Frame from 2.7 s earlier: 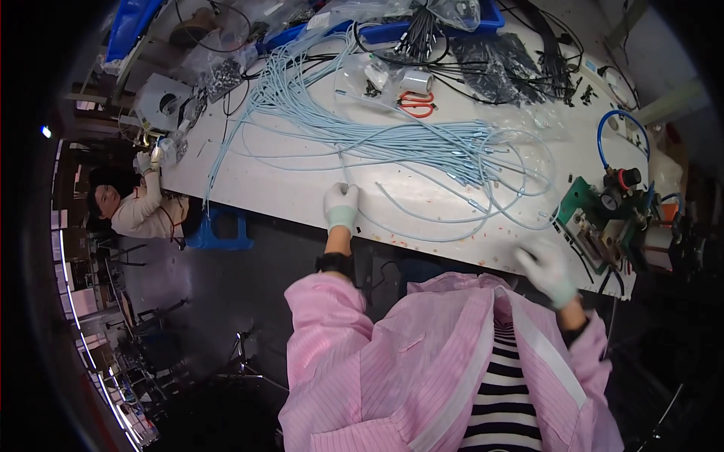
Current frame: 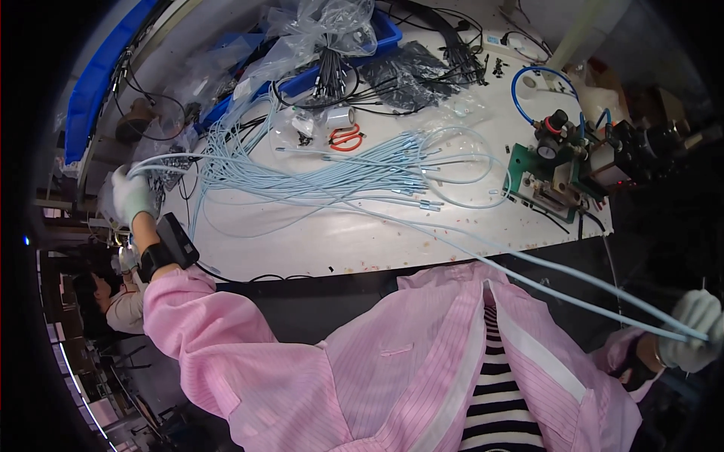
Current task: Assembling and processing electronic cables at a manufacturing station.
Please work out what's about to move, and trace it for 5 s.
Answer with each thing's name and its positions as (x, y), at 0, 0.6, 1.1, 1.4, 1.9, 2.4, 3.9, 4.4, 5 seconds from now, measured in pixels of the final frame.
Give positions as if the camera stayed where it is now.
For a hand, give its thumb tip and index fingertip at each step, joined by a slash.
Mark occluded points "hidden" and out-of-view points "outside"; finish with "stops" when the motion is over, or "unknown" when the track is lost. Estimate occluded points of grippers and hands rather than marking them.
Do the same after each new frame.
light blue cable with metal connectors: (419, 225) (394, 231) (398, 229) (463, 240) (496, 233) (503, 245) (529, 236) (521, 243) (524, 243)
light blue cable with bare end: (436, 237) (409, 239) (423, 238) (504, 231) (556, 251) (555, 254) (592, 255) (561, 262) (561, 265)
left hand: (141, 170)/(130, 169) (323, 159)/(329, 162) (337, 151)/(345, 156) (440, 224)/(437, 226) (480, 249)/(473, 246) (488, 264)/(482, 258) (516, 252)/(511, 243) (515, 249)/(513, 237) (521, 256)/(520, 253)

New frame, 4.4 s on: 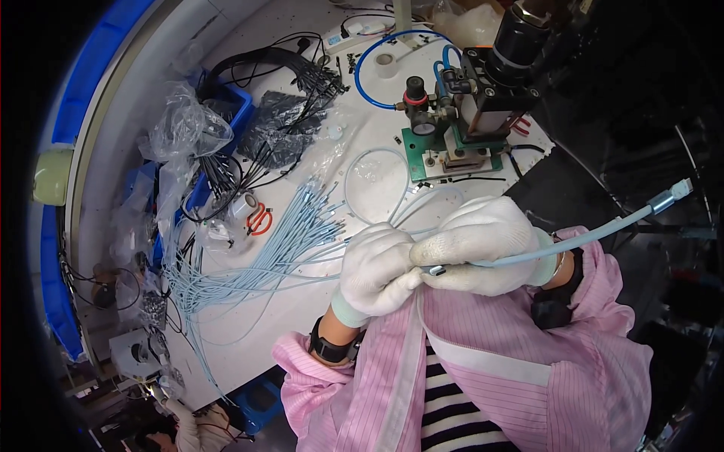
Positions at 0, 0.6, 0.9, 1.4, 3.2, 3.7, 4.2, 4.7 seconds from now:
light blue cable with metal connectors: (430, 270) (433, 268) (433, 264) (454, 252) (540, 235) (628, 305) (665, 305) (666, 329)
light blue cable with bare end: (486, 263) (489, 265) (490, 264) (525, 247) (525, 249) (606, 308) (655, 327) (660, 342)
left hand: (429, 276)/(424, 260) (435, 284)/(440, 272) (432, 283)/(442, 279) (446, 263)/(448, 251) (138, 337)/(138, 335) (379, 369)/(393, 375) (658, 311)/(653, 305) (660, 329)/(654, 332)
right hand: (433, 276)/(420, 262) (436, 276)/(433, 269) (436, 275)/(435, 270) (456, 260)/(450, 253) (687, 221)/(683, 216) (656, 281)/(649, 273) (656, 335)/(654, 330) (672, 336)/(669, 333)

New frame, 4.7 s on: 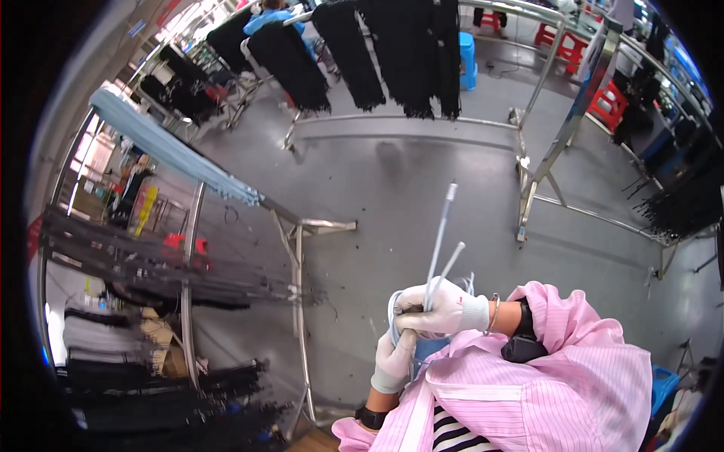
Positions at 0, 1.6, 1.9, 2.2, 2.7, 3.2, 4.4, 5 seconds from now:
light blue cable with metal connectors: (396, 316) (285, 71) (258, 92) (269, 74) (324, 70) (411, 34) (450, 64) (452, 67)
light blue cable with bare end: (421, 311) (299, 73) (309, 61) (294, 59) (399, 31) (554, 22) (594, 86) (617, 98)
left hand: (406, 331)/(414, 321) (288, 78)/(297, 82) (258, 93)/(264, 96) (277, 72)/(280, 76) (322, 70)/(321, 76) (395, 8)/(401, 11) (448, 61)/(449, 64) (429, 63)/(432, 70)
right hand: (400, 320)/(397, 313) (297, 52)/(295, 57) (342, 3)/(344, 1) (308, 43)/(309, 37) (420, 1)/(408, 1) outside/(602, 12) (635, 141)/(624, 149) (570, 91)/(568, 94)

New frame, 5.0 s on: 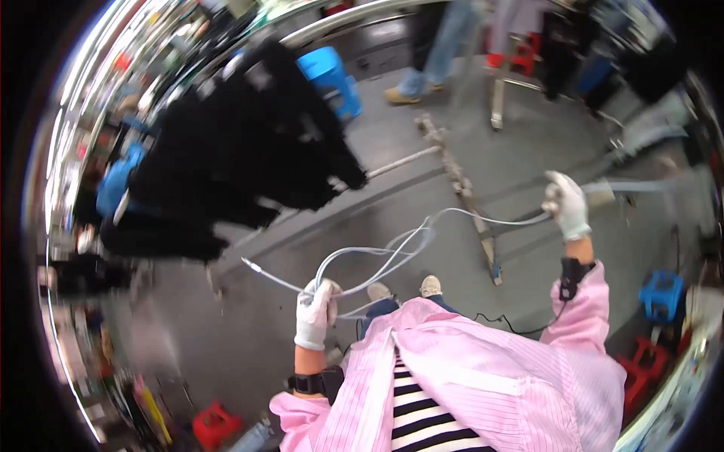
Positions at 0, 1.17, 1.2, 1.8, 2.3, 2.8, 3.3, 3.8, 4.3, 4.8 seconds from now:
light blue cable with metal connectors: (368, 254) (160, 342) (157, 340) (134, 343) (121, 351) (122, 337) (111, 341) (104, 334) (100, 331) (97, 330)
left hand: (332, 280)/(343, 289) (173, 341)/(180, 338) (169, 338)/(176, 336) (140, 347)/(146, 344) (125, 352)/(128, 354) (125, 344)/(127, 344) (111, 343)/(112, 342) (104, 335)/(105, 335) (100, 332)/(101, 331) (100, 341)/(99, 340)
right hand: (556, 173)/(548, 171) (141, 335)/(145, 338) (138, 333)/(142, 336) (121, 332)/(126, 338) (112, 338)/(117, 344) (118, 330)/(121, 333) (108, 331)/(110, 334) (102, 332)/(104, 333) (98, 329)/(100, 330) (93, 314)/(94, 315)

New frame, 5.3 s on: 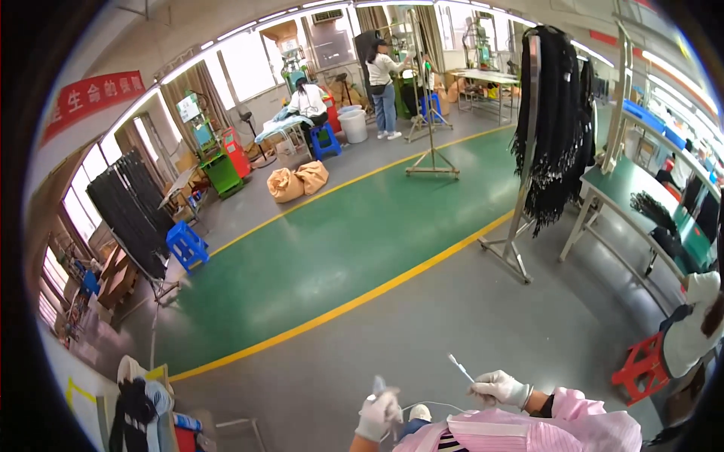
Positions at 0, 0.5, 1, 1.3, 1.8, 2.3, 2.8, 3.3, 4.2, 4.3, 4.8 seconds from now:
light blue cable with metal connectors: (430, 403) (423, 224) (427, 160) (447, 137) (486, 113) (508, 101) (533, 97) (546, 93) (569, 89) (572, 89) (586, 92)
left hand: (390, 392)/(395, 396) (422, 224)/(426, 230) (426, 151)/(428, 155) (449, 128)/(449, 132) (478, 108)/(479, 111) (510, 96)/(510, 98) (525, 92)/(525, 94) (543, 90)/(544, 90) (568, 86)/(568, 87) (570, 87)/(570, 87) (582, 90)/(582, 91)
right hand: (475, 386)/(470, 394) (429, 233)/(430, 243) (435, 165)/(435, 171) (456, 143)/(455, 148) (490, 118)/(490, 121) (518, 107)/(518, 109) (536, 100)/(536, 102) (550, 96)/(550, 99) (571, 91)/(571, 93) (573, 92)/(573, 93) (584, 91)/(584, 92)

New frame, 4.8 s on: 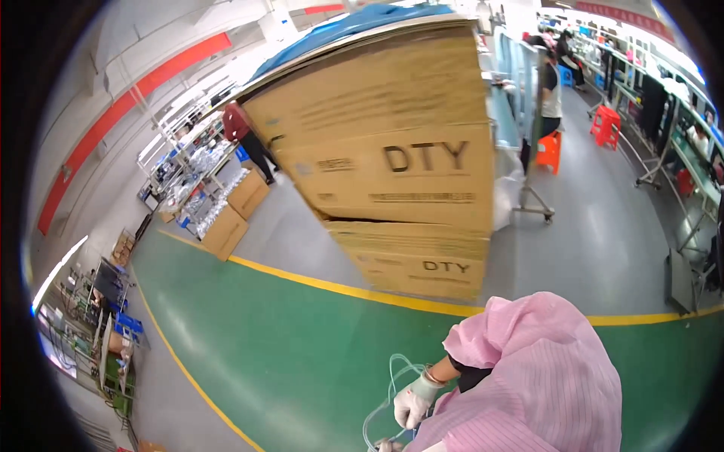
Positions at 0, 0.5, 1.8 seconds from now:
light blue cable with metal connectors: (387, 405) (251, 332) (236, 179)
left hand: (383, 441)/(387, 442) (250, 330)/(256, 332) (234, 177)/(235, 179)
right hand: (409, 427)/(413, 426) (257, 327)/(265, 333) (241, 178)/(243, 182)

